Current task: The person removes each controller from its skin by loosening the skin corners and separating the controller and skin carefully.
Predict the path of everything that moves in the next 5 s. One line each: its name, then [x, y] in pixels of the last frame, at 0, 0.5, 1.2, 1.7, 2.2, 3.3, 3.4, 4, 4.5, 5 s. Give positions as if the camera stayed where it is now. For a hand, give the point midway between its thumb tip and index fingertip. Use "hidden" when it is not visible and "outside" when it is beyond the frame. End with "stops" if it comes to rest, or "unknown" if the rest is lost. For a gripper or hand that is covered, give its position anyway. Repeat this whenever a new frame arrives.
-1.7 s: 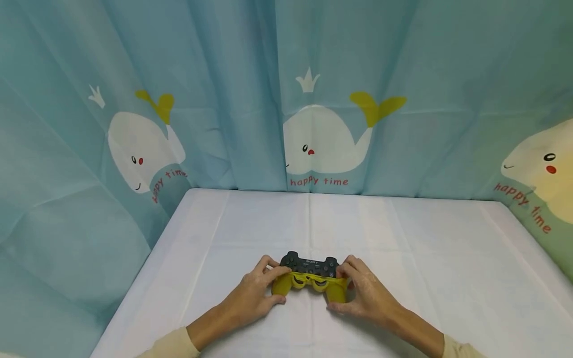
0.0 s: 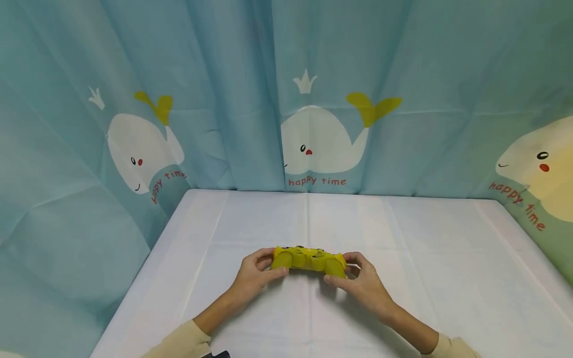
black game controller: [310, 250] [312, 267] [313, 260] [312, 265] [314, 267] [317, 255] [316, 256] [320, 248] [319, 251] [318, 245]
yellow silicone controller skin: [309, 260] [312, 253] [314, 249] [312, 248] [315, 252] [318, 267] [317, 268] [321, 259] stops
left hand: [284, 261] [287, 256] [289, 251] [290, 252] [287, 254] [293, 271] [294, 270] [299, 258] [295, 264] [300, 266]
right hand: [333, 268] [336, 261] [337, 254] [334, 257] [338, 256] [342, 272] [343, 271] [343, 261] stops

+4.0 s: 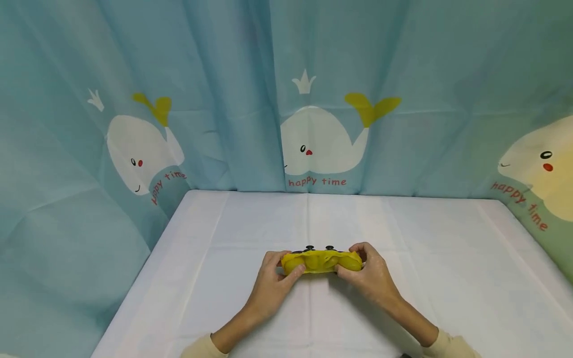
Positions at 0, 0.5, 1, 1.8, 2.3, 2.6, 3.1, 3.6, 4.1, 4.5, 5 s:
black game controller: [320, 250] [319, 252] [318, 246] [322, 258] [323, 259] [319, 255] [310, 259] [309, 258] [306, 252] stops
yellow silicone controller skin: [321, 261] [320, 264] [322, 260] [324, 278] [325, 280] [328, 275] [326, 282] [324, 281] [334, 278] [336, 280] [330, 277]
left hand: [298, 259] [295, 266] [300, 267] [311, 260] [306, 259] [312, 260] [304, 262] [308, 261] [306, 257] [305, 258] [306, 254]
right hand: [343, 262] [344, 264] [342, 263] [341, 275] [341, 273] [347, 268] [339, 276] [334, 270] [337, 271] [338, 271] [333, 258]

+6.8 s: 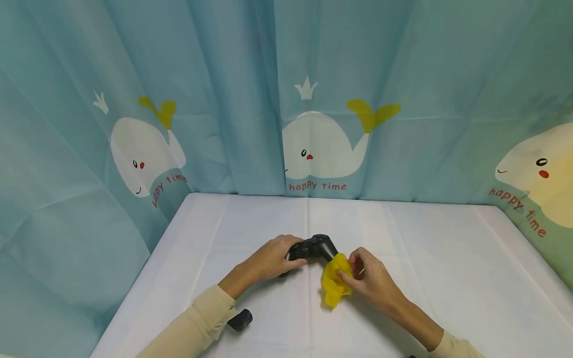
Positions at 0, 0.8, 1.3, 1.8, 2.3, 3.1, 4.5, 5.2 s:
yellow silicone controller skin: [336, 281] [327, 301] [329, 307] [323, 291] [321, 276] [320, 268] [310, 283] [317, 293]
left hand: [305, 252] [328, 271] [335, 286] [324, 278] [310, 268] [325, 270] unknown
right hand: [344, 272] [332, 280] [331, 279] [327, 286] [332, 278] [330, 262] [339, 287] [333, 275]

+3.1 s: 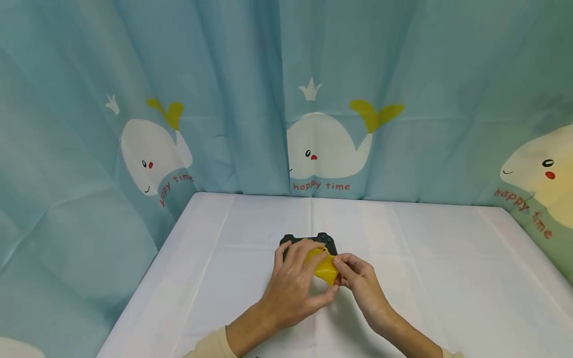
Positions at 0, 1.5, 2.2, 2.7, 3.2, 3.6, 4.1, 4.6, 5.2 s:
yellow silicone controller skin: [323, 266] [313, 280] [320, 290] [329, 279] [326, 264] [327, 279] [330, 282] [332, 298] [333, 304]
right hand: [333, 261] [341, 284] [336, 273] [342, 266] [337, 262] [340, 261] [336, 269] [341, 280] [345, 280]

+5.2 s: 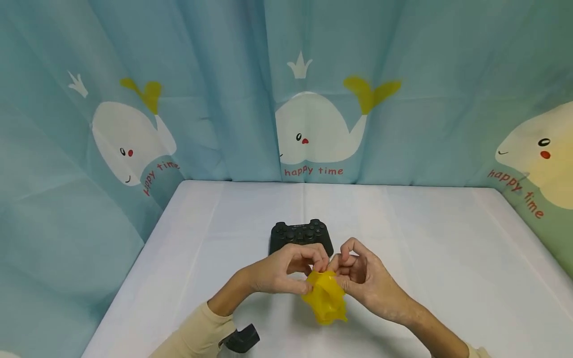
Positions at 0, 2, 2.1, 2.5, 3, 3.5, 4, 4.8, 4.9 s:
yellow silicone controller skin: [326, 296] [298, 263] [308, 271] [313, 251] [318, 258] [320, 254] [312, 257] [314, 275] [317, 272]
left hand: [318, 284] [298, 252] [306, 255] [284, 237] [309, 256] [318, 252] [311, 254] [314, 264] [316, 260]

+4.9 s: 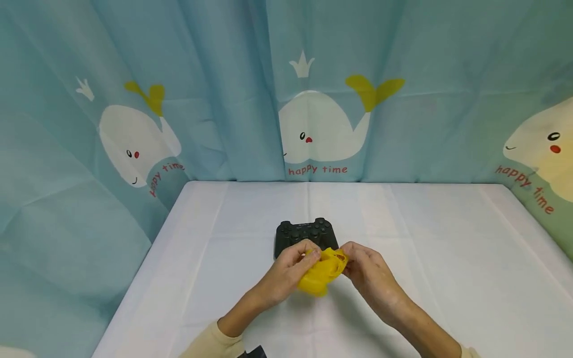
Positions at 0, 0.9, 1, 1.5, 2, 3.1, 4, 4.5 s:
yellow silicone controller skin: [322, 271] [326, 251] [328, 246] [332, 251] [323, 246] [337, 277] [333, 262] [330, 277]
left hand: [320, 259] [317, 243] [318, 242] [306, 242] [289, 232] [327, 248] [331, 265] [331, 269]
right hand: [338, 257] [350, 237] [354, 237] [354, 245] [367, 243] [349, 244] [363, 238] [351, 237]

